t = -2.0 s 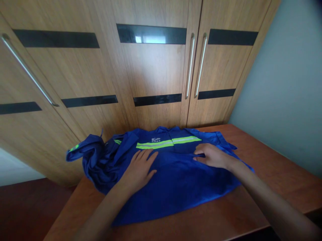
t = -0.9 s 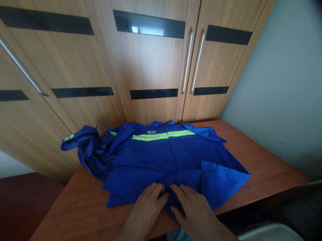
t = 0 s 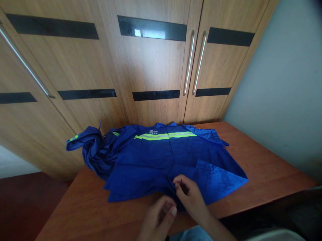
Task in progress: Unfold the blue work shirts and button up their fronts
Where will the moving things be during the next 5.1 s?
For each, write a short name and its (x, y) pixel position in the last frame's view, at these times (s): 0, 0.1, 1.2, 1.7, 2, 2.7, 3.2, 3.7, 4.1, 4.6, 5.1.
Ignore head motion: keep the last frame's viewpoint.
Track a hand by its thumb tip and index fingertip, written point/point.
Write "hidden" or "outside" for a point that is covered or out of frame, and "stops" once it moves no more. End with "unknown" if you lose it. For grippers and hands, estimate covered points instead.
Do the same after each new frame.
blue work shirt with reflective stripe: (172, 166) (172, 166) (172, 166) (172, 167) (171, 167) (172, 166) (172, 168) (173, 170) (173, 172) stops
left hand: (173, 205)/(174, 212) (170, 191)/(173, 199) (168, 188)/(168, 200) (170, 191)/(168, 205) (169, 191)/(169, 206) (150, 197)/(147, 211) (171, 185)/(172, 179) (173, 182)/(176, 181) (168, 197)/(173, 196) (169, 192)/(174, 191) (168, 190)/(173, 189)
right hand: (177, 185)/(173, 187) (174, 186)/(170, 184) (171, 187)/(170, 186) (175, 186)/(171, 189) (173, 184)/(176, 192) (211, 172)/(210, 173) (188, 178)/(179, 172) (186, 175)/(183, 176) (184, 186)/(178, 182) (180, 194)/(175, 195) (180, 188)/(171, 185)

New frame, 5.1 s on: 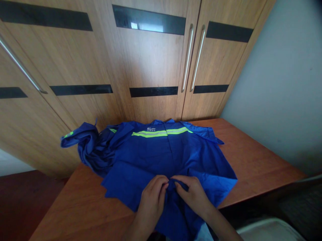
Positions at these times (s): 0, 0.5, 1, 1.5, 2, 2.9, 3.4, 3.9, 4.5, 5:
left hand: (165, 185)/(171, 184) (167, 193)/(173, 187) (166, 187)/(174, 181) (159, 165)/(166, 160) (163, 173)/(170, 168) (166, 177)/(172, 170) (167, 179)/(171, 173) (165, 178)/(171, 175) (168, 180)/(174, 183) (149, 173)/(156, 165)
right hand: (177, 183)/(169, 180) (181, 188)/(172, 184) (182, 199)/(187, 205) (177, 168)/(185, 180) (187, 175)/(186, 178) (175, 187)/(171, 175) (181, 178)/(171, 173) (177, 179)/(171, 180) (177, 174)/(172, 175) (208, 166)/(203, 163)

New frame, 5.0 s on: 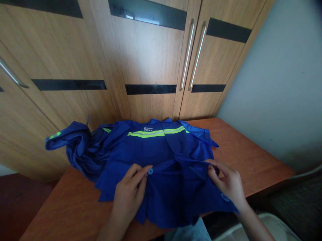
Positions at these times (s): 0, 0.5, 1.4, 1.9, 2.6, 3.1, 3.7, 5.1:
blue work shirt with reflective stripe: (164, 171) (165, 171) (164, 168) (163, 167) (162, 167) (162, 167) (162, 168) (158, 168)
left hand: (147, 176)/(154, 167) (149, 176)/(161, 162) (169, 159)/(174, 162) (168, 159)/(174, 159) (169, 158)/(173, 158) (169, 159)/(175, 161) (151, 149)/(155, 146) (164, 148)/(168, 148)
right hand: (208, 167)/(202, 164) (204, 183)/(194, 179) (187, 158)/(183, 154) (183, 157)/(171, 153) (176, 161)/(171, 158) (178, 159)/(172, 156) (202, 155)/(197, 152) (169, 148)/(167, 146)

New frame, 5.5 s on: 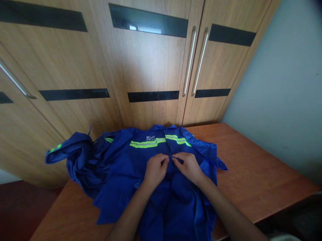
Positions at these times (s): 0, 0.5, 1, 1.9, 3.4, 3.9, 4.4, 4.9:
left hand: (167, 159)/(172, 160) (166, 158)/(170, 158) (151, 150)/(152, 151) (168, 158)/(171, 153) (142, 151)/(149, 146) (143, 152)/(150, 148) (160, 157)/(168, 147) (159, 157)/(164, 154)
right hand: (174, 159)/(169, 158) (181, 152)/(177, 149) (202, 153)/(199, 151) (177, 155)/(176, 155) (203, 149)/(197, 146) (181, 153)/(177, 148) (173, 143)/(170, 146) (170, 157)/(166, 155)

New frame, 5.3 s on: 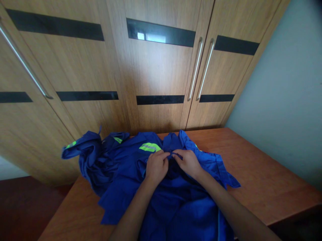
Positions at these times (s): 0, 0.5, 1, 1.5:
blue work shirt with reflective stripe: (169, 185) (170, 185) (169, 187) (166, 196)
left hand: (165, 159)/(172, 156) (139, 146)/(142, 142) (151, 174)/(156, 171) (168, 192)/(173, 167)
right hand: (174, 155)/(170, 155) (201, 139)/(198, 139) (203, 175)/(199, 168) (175, 179)/(168, 176)

